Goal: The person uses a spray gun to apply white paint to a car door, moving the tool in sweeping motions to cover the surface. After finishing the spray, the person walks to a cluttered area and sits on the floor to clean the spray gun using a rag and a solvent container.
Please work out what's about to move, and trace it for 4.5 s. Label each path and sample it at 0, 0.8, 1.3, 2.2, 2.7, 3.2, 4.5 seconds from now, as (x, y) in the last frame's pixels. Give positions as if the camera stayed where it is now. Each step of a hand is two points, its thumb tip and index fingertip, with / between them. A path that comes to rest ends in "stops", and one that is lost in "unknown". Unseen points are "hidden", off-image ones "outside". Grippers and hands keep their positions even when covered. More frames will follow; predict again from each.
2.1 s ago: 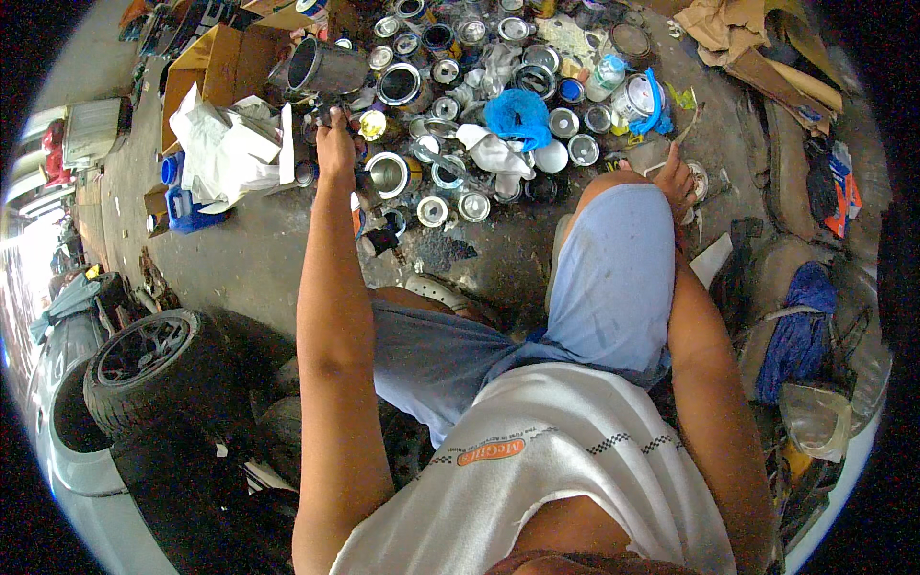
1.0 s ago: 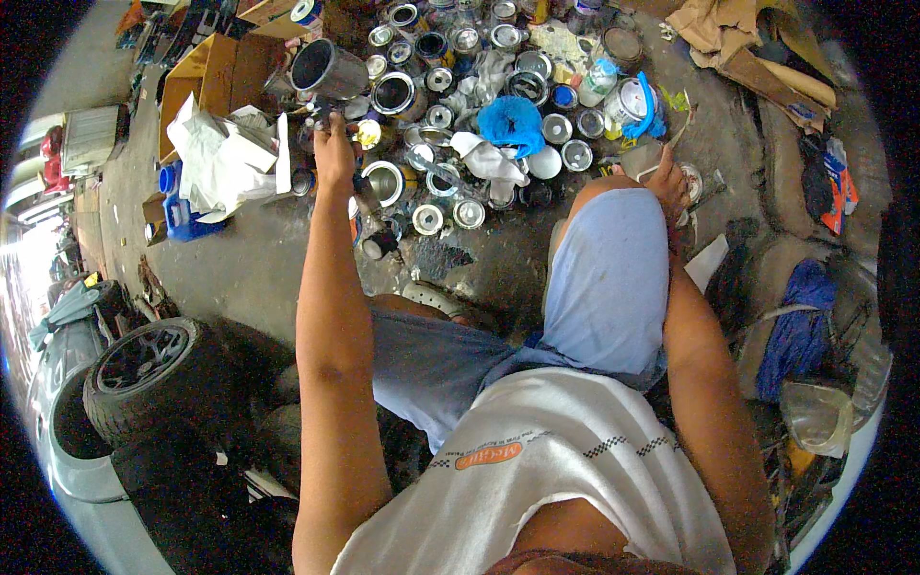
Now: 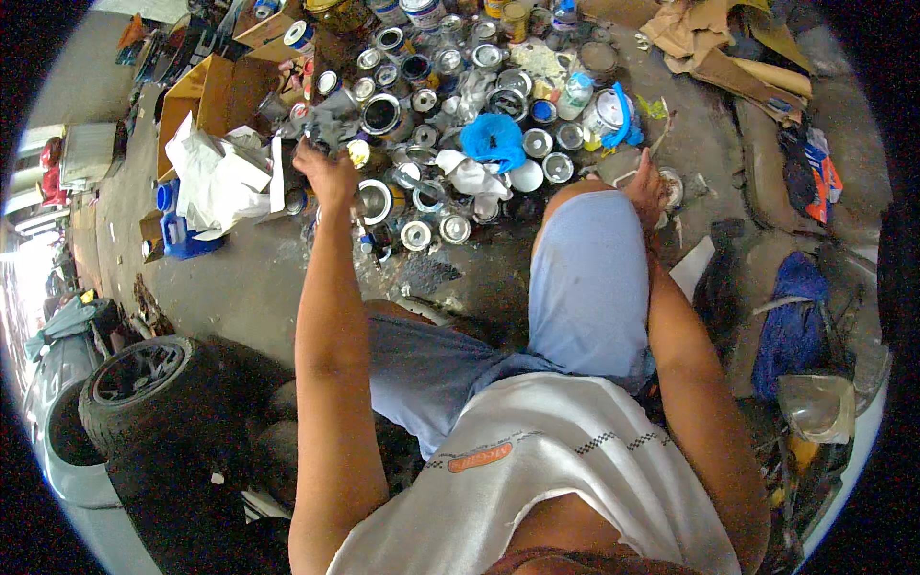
metal spray gun with cup: (329, 122) (452, 178) (455, 158) (497, 160) (494, 157) (265, 195) (294, 193)
rectangular metal solvent can: (637, 175) (644, 183) (600, 157) (605, 169) (673, 186) (650, 186) hidden
white rag: (474, 175) (474, 175) (474, 175) (474, 175) (474, 175) (474, 175) (465, 149)
left hand: (344, 149)/(306, 136) (451, 222)/(429, 207) (461, 197)/(422, 179) (496, 196)/(463, 171) (482, 194)/(459, 174) (290, 232)/(293, 230) (311, 222)/(309, 219)
right hand: (602, 178)/(653, 152) (646, 214)/(685, 184) (641, 187)/(613, 74) (634, 194)/(602, 97) (671, 216)/(711, 187) (636, 206)/(682, 207) (486, 134)/(485, 119)

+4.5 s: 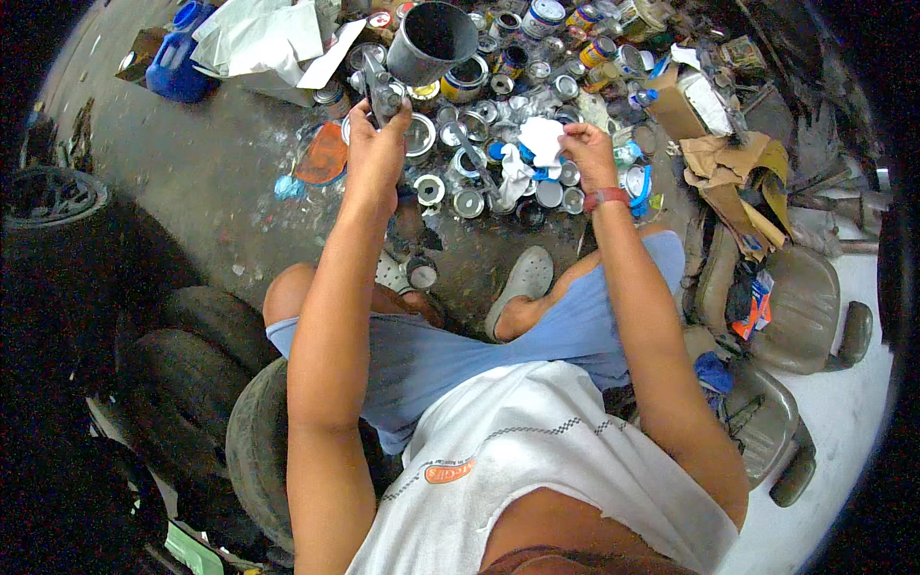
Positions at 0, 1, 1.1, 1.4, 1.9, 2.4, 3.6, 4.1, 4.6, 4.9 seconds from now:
metal spray gun with cup: (408, 66) (496, 121) (493, 122) (486, 126) (517, 137) (488, 119) (476, 114) (471, 115) (473, 109) (468, 98)
white rag: (540, 139) (664, 175) (655, 174) (572, 158) hidden hidden hidden (561, 158) (566, 155) (570, 153)
left hand: (412, 103)/(389, 102) (468, 163)/(456, 131) (469, 163)/(457, 131) (474, 175)/(447, 129) (487, 174)/(459, 126) (448, 158)/(427, 105) (480, 145)/(419, 111) (472, 147)/(418, 116) (482, 137)/(417, 113) (473, 126)/(414, 115)
right hand: (561, 140)/(563, 128) (681, 125)/(697, 118) (671, 122)/(692, 117) (554, 159)/(563, 138) (525, 200)/(530, 157) (554, 201)/(543, 161) (540, 189)/(528, 153) (589, 126)/(556, 114) (545, 170)/(534, 150) (549, 145)/(529, 118)

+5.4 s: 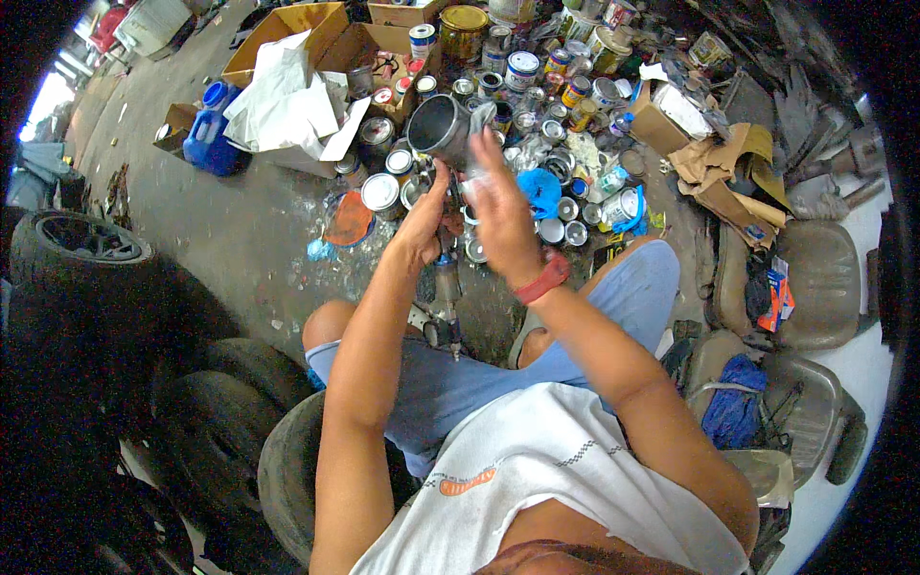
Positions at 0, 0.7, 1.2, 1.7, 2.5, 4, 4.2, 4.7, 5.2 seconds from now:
metal spray gun with cup: (440, 144) (447, 148) (481, 165) (467, 157) (458, 153) (446, 146) (456, 151) (503, 167) (513, 185)
white rag: (480, 132) (468, 165) (528, 160) (544, 154) hidden (484, 127) (509, 152) (549, 132) (534, 149)
left hand: (438, 160)/(465, 182) (445, 173)/(458, 198) (483, 183)/(448, 180) (464, 172)/(434, 179) (460, 173)/(411, 159) (444, 167)/(463, 198) (450, 172)/(461, 199) (494, 186)/(456, 174) (502, 200)/(463, 181)
right hand: (479, 182)/(480, 139) (479, 175)/(490, 127) (520, 142)/(511, 120) (562, 134)/(571, 120) (507, 236)/(499, 182) (476, 131)/(475, 109) (499, 158)/(494, 135) (539, 111)/(510, 130) (522, 144)/(519, 154)

